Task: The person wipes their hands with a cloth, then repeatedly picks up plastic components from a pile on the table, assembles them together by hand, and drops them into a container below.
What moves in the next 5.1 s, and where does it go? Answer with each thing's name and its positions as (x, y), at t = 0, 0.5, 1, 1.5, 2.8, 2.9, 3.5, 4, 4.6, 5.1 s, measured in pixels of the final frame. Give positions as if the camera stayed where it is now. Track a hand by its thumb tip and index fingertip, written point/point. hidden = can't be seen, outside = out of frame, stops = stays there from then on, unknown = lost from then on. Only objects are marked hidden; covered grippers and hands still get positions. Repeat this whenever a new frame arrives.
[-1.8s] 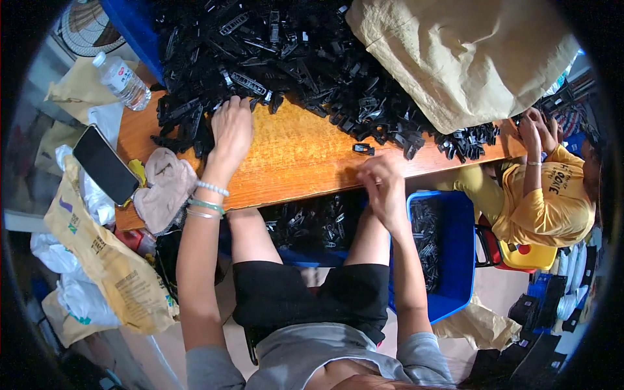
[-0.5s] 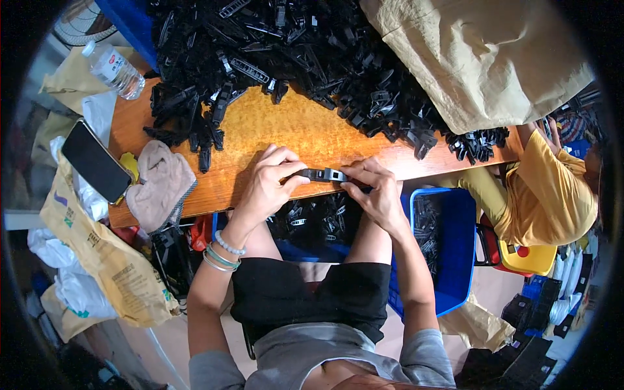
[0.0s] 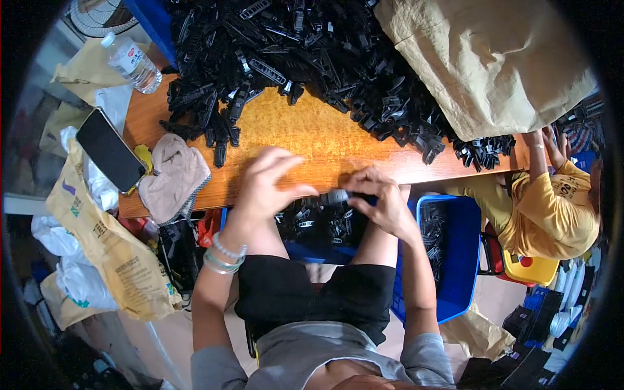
long black plastic clip: hidden (266, 141) (316, 161) (314, 168) hidden hidden hidden hidden hidden hidden
small black plastic cap: hidden hidden (366, 148) (327, 172) hidden hidden hidden hidden hidden hidden
small black plastic cap: hidden hidden hidden hidden hidden hidden (365, 152) (324, 168) hidden hidden
long black plastic clip: hidden (248, 123) (248, 123) (248, 123) (248, 123) (248, 123) (248, 123) (248, 123) (250, 121) (296, 161)
left hand: (305, 186)/(295, 161) (257, 147)/(253, 140) (302, 165)/(302, 152) (303, 171)/(311, 153) (237, 136)/(239, 117) (234, 136)/(236, 117) (304, 186)/(301, 179) (294, 179)/(291, 168) (244, 125)/(233, 115) (282, 167)/(281, 156)
right hand: (354, 200)/(348, 183) (389, 138)/(385, 120) (360, 160)/(363, 140) (331, 172)/(333, 160) (367, 175)/(372, 165) (378, 158)/(383, 151) (372, 150)/(368, 142) (328, 175)/(327, 162) (377, 158)/(375, 152) (337, 155)/(340, 132)

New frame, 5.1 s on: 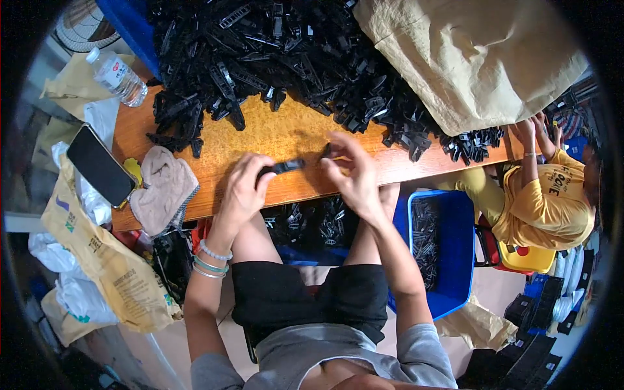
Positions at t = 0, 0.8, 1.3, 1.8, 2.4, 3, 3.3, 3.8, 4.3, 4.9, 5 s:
small black plastic cap: (327, 152) (301, 169) hidden hidden hidden hidden hidden hidden hidden hidden hidden
long black plastic clip: hidden hidden hidden (299, 165) (298, 166) (299, 169) (305, 217) hidden hidden hidden hidden
small black plastic cap: hidden hidden hidden (365, 139) (316, 157) (310, 169) (316, 207) hidden hidden hidden hidden
long black plastic clip: hidden hidden (245, 119) (250, 133) (250, 133) (250, 133) (250, 133) (294, 151) (333, 169) (329, 181) (336, 220)
small black plastic cap: hidden hidden hidden hidden hidden hidden hidden (399, 150) (341, 172) (340, 182) (344, 210)
left hand: (270, 174)/(269, 163) (284, 176)/(280, 162) (228, 121)/(236, 106) (290, 167)/(288, 150) (289, 171)/(285, 159) (293, 173)/(292, 164) (274, 162)/(264, 146) (280, 168)/(277, 153) (319, 170)/(317, 159) (303, 164)/(306, 156) (242, 127)/(250, 112)
right hand: (324, 159)/(326, 137) (307, 179)/(304, 164) (392, 147)/(388, 135) (368, 143)/(371, 137) (322, 160)/(313, 152) (320, 178)/(315, 162) (325, 202)/(318, 190) (401, 159)/(406, 153) (344, 179)/(345, 162) (345, 193)/(344, 179) (353, 213)/(347, 197)

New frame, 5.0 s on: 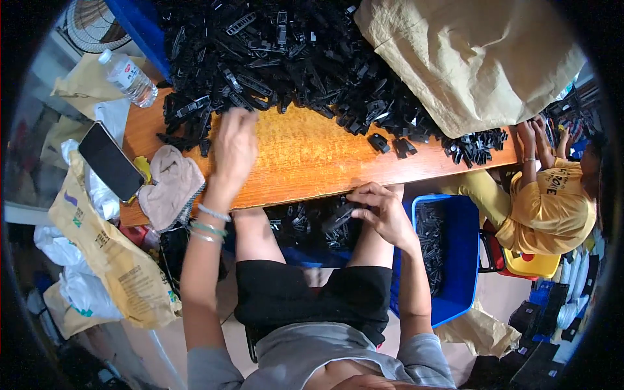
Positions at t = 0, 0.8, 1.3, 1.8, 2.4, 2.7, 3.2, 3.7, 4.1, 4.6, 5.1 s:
small black plastic cap: (379, 143) (372, 141) (377, 151) (331, 178) hidden hidden hidden hidden hidden hidden hidden
long black plastic clip: hidden hidden hidden hidden hidden (218, 121) (278, 156) (316, 163) (312, 184) hidden hidden
small black plastic cap: hidden hidden hidden (370, 148) (368, 147) (361, 141) (348, 151) (330, 165) (325, 183) hidden hidden
long black plastic clip: hidden hidden hidden hidden hidden hidden (215, 144) (215, 144) (215, 144) (282, 170) (291, 173)
small black plastic cap: hidden hidden hidden hidden hidden hidden (344, 134) (344, 134) (344, 134) (343, 134) (308, 171)
left hand: (247, 129)/(255, 114) (306, 180)/(307, 169) (307, 184)/(306, 171) (307, 183)/(309, 171) (202, 123)/(189, 116) (217, 132)/(205, 119) (278, 152)/(281, 141) (305, 167)/(307, 152) (292, 169)/(292, 152) (284, 178)/(281, 174) (282, 179)/(280, 166)
right hand: (354, 212)/(349, 198) (380, 159)/(373, 147) (373, 149)/(381, 142) (335, 188)/(337, 176) (366, 157)/(374, 148) (361, 146)/(367, 138) (350, 153)/(347, 144) (334, 176)/(335, 162) (334, 189)/(330, 174) (346, 140)/(345, 124) (315, 168)/(314, 158)

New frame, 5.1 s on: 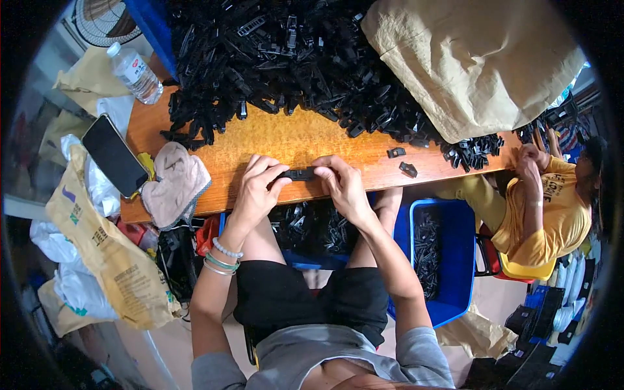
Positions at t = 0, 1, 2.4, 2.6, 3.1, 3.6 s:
long black plastic clip: (295, 175) (325, 223) hidden hidden hidden hidden
small black plastic cap: (312, 173) (341, 220) hidden hidden hidden hidden
small black plastic cap: (408, 170) (408, 170) (332, 179) (314, 179) hidden hidden
small black plastic cap: (396, 152) (396, 152) (396, 152) (396, 152) (396, 152) (358, 159)
left hand: (286, 180)/(285, 167) (200, 144)/(200, 135) (303, 186)/(301, 175) (303, 185)/(302, 175) (201, 90)/(182, 78) (248, 113)/(223, 96)
right hand: (318, 170)/(317, 160) (341, 226)/(337, 213) (332, 186)/(330, 172) (323, 185)/(318, 173) (396, 173)/(398, 154) (359, 164)/(358, 148)

